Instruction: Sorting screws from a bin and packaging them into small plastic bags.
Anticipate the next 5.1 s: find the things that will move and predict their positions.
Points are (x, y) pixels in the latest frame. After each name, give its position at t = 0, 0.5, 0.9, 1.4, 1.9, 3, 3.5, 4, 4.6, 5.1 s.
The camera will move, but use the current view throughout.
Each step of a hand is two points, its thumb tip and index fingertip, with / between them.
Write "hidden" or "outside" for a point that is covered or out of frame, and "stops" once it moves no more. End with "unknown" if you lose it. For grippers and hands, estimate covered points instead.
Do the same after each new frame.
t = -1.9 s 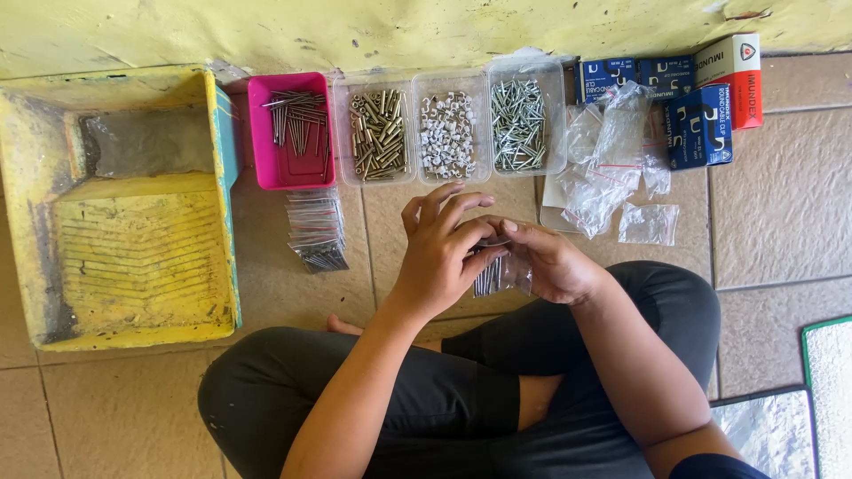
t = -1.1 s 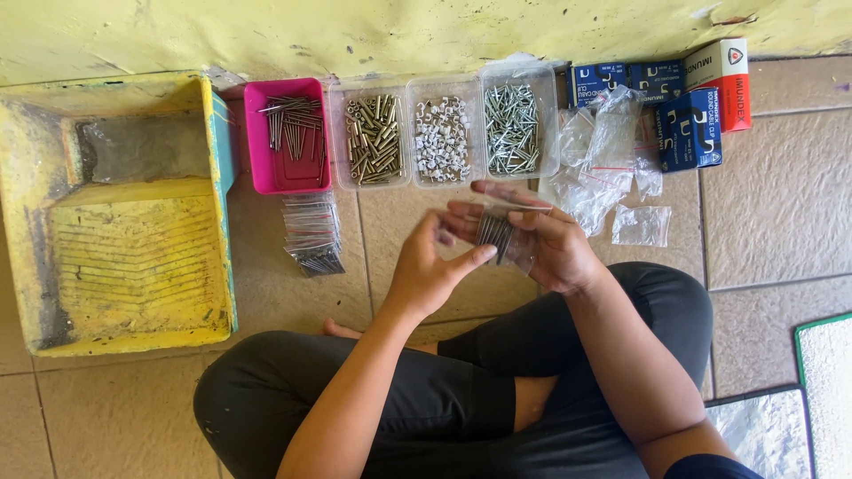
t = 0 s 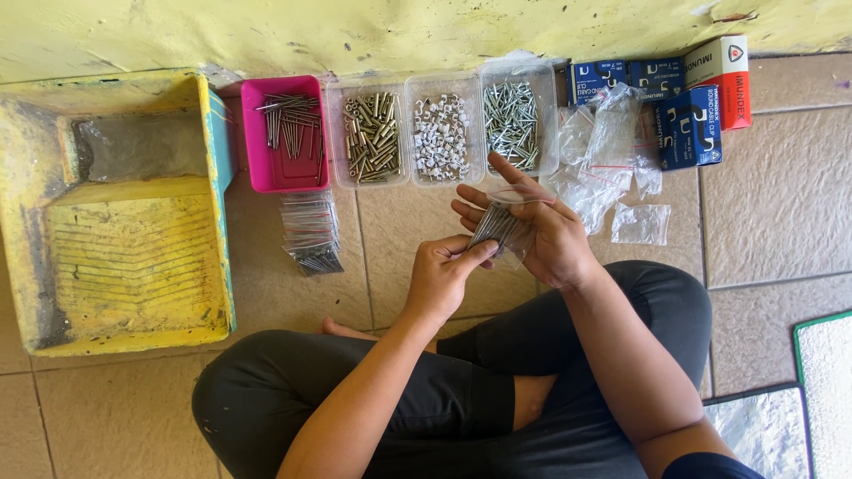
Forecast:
small clear zip bag of screws: (509, 229) (513, 227) (516, 232) (506, 230) (507, 234) (491, 266) (480, 269) (466, 281) (463, 267) (462, 265)
left hand: (497, 247)/(497, 260) (510, 261)/(505, 273) (515, 272)/(512, 273) (522, 269)/(519, 274) (530, 273)/(525, 279) (471, 242)/(465, 240) (463, 244)/(458, 240) (364, 191)/(359, 187) (293, 142)/(297, 143) (291, 139)/(295, 148)
right hand: (516, 210)/(500, 151) (516, 208)/(498, 156) (539, 187)/(484, 172) (532, 199)/(478, 173) (534, 199)/(478, 176) (497, 246)/(466, 248) (489, 239)/(450, 242) (484, 242)/(415, 260) (475, 239)/(416, 250) (472, 245)/(418, 248)

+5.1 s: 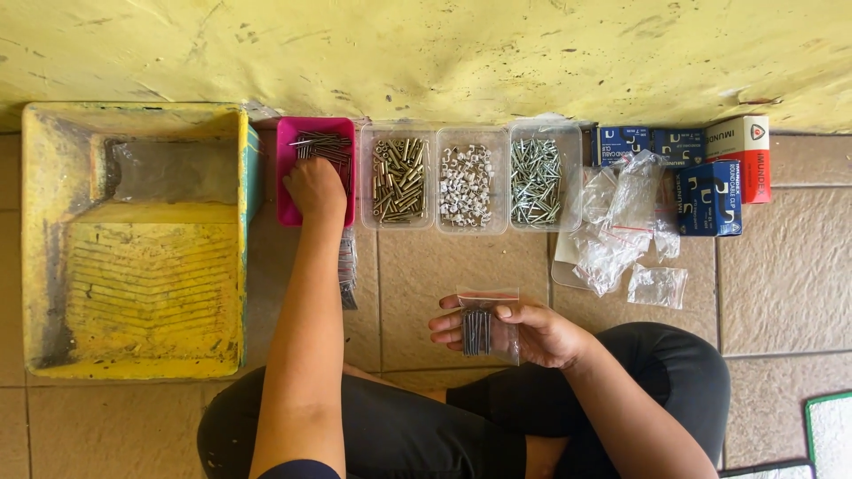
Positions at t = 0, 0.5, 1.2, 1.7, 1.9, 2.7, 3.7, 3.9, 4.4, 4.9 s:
small clear zip bag of screws: (489, 326) (494, 327) outside outside outside outside outside outside outside (492, 427)
few long metal screws: hidden hidden (401, 383) outside outside outside hidden hidden hidden hidden
left hand: (318, 166)/(320, 175) (320, 181)/(305, 177) (400, 389)/(384, 333) outside outside outside outside outside outside (476, 426)/(477, 428)
right hand: (502, 309)/(442, 301) (509, 307)/(443, 298) outside/(458, 465) outside outside outside outside outside (541, 443)/(480, 450) (509, 366)/(457, 360)

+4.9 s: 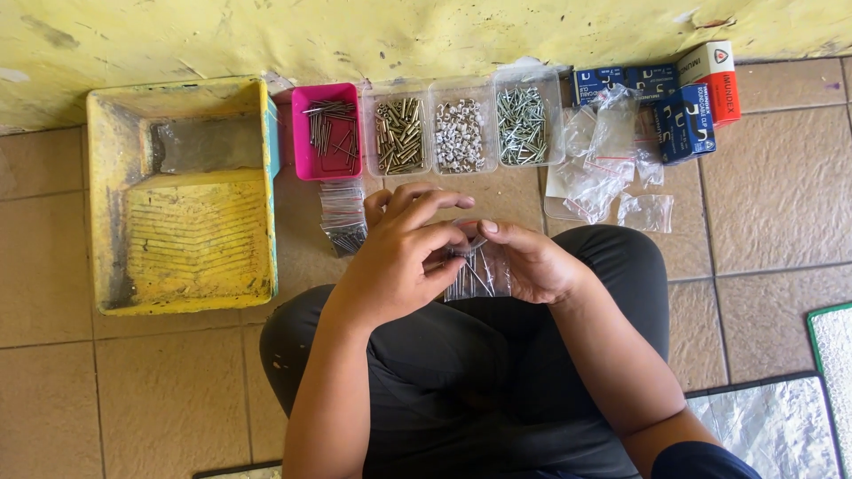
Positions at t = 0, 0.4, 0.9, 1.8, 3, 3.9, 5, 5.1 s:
small clear zip bag of screws: (478, 266) (480, 256) (486, 259) (484, 261) (491, 235) (512, 197) stops
left hand: (463, 258)/(462, 251) (458, 242)/(463, 235) (479, 244)/(485, 233) (492, 242)/(488, 232) (482, 224)/(465, 182) (506, 223)/(504, 229) (503, 229)/(508, 227) (505, 232)/(512, 226)
right hand: (487, 221)/(450, 233) (488, 222)/(452, 231) (486, 227)/(455, 242) (497, 225)/(456, 230) (505, 188)/(452, 194) (581, 162)/(506, 149) (583, 159)/(489, 141) (580, 157)/(488, 141)

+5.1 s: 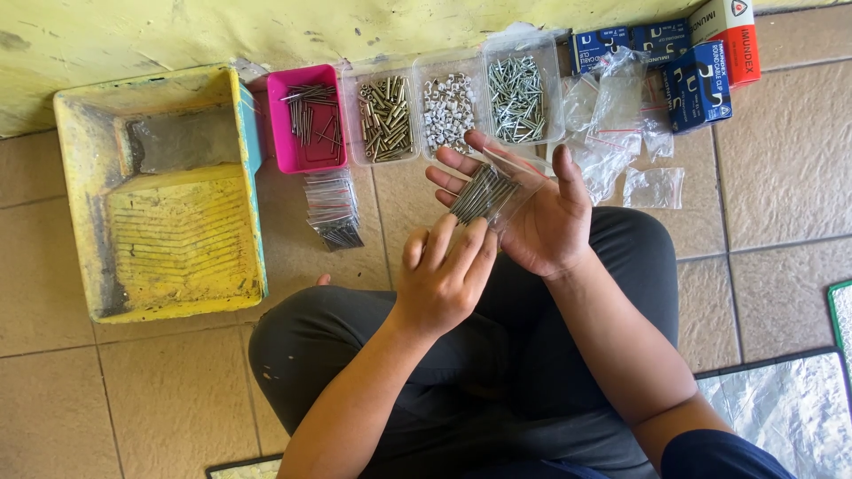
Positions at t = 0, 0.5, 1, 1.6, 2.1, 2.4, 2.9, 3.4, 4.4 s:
small clear zip bag of screws: (495, 192) (504, 198) (475, 226) (461, 217) (463, 208) (461, 209) (463, 215) (452, 240) (464, 243)
few long metal screws: hidden hidden hidden hidden hidden hidden (321, 111) (356, 144) (471, 195)
left hand: (491, 233)/(499, 225) (497, 251)/(533, 243) (285, 139)/(287, 107) (325, 137)/(313, 142) (314, 130)/(311, 131) (314, 131)/(319, 132) (325, 115)/(298, 91) (352, 141)/(328, 100) (475, 194)/(475, 168)
right hand: (573, 150)/(469, 131) (571, 147)/(466, 141) (484, 185)/(430, 194) (469, 178)/(416, 189) (470, 177)/(419, 184) (468, 181)/(419, 186) (469, 183)/(418, 188) (459, 206)/(404, 212) (487, 196)/(451, 211)

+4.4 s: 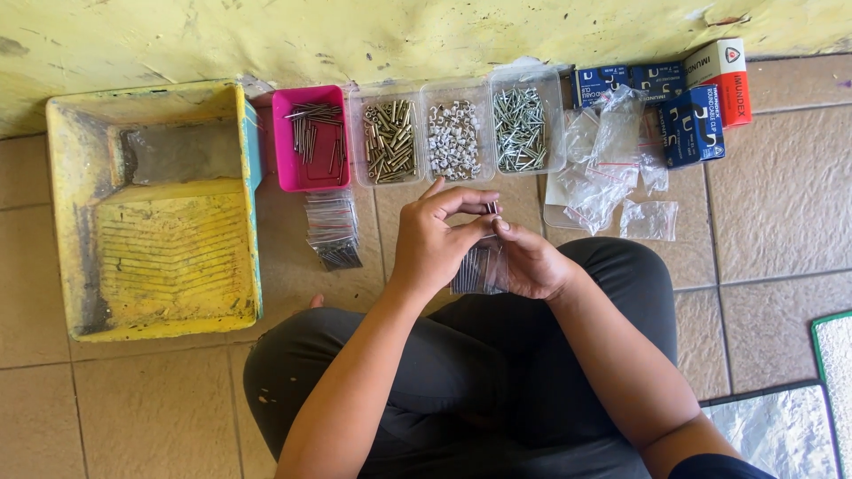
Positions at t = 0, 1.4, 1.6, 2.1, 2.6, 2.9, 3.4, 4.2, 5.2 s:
small clear zip bag of screws: (482, 265) (500, 263) (501, 260) (494, 253) (503, 230) (512, 225) (525, 204) (518, 199) (522, 212)
left hand: (496, 217)/(498, 193) (511, 245)/(507, 233) (512, 243)/(511, 234) (514, 234)/(508, 216) (525, 255)/(502, 177) (515, 262)/(512, 197) (528, 240)/(524, 239) (503, 211)/(495, 208) (518, 221)/(488, 169)
right hand: (504, 219)/(466, 233) (533, 208)/(489, 227) (527, 207)/(499, 229) (518, 203)/(468, 215) (554, 178)/(476, 192) (568, 175)/(482, 186) (596, 164)/(511, 149) (572, 190)/(493, 156) (613, 172)/(493, 150)

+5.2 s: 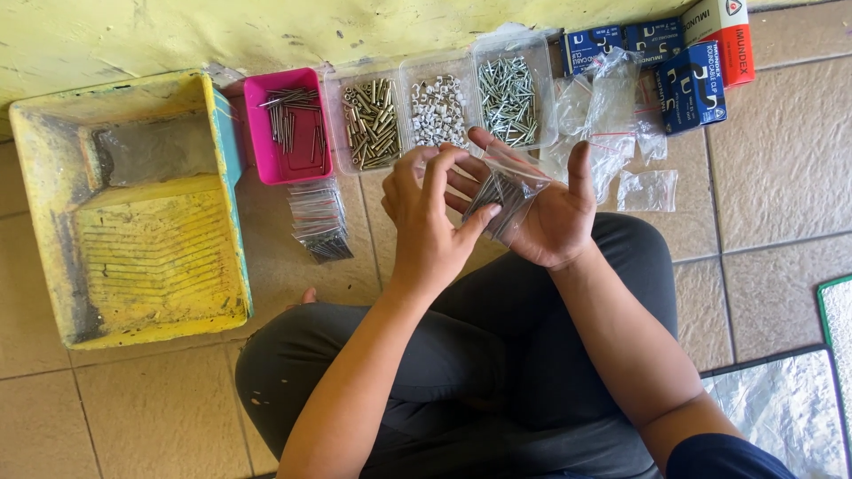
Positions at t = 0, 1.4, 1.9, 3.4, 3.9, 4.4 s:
small clear zip bag of screws: (505, 196) (480, 231) (474, 222) (462, 215) stops
left hand: (502, 205)/(466, 151) (487, 188)/(476, 189) (270, 126)/(262, 117) (299, 147)/(300, 146) (314, 142)/(311, 141) (318, 147)/(312, 149)
right hand: (598, 148)/(472, 130) (547, 177)/(456, 191) (527, 172)/(435, 166) (505, 178)/(428, 164) (505, 182)/(427, 165) (498, 188)/(425, 167)

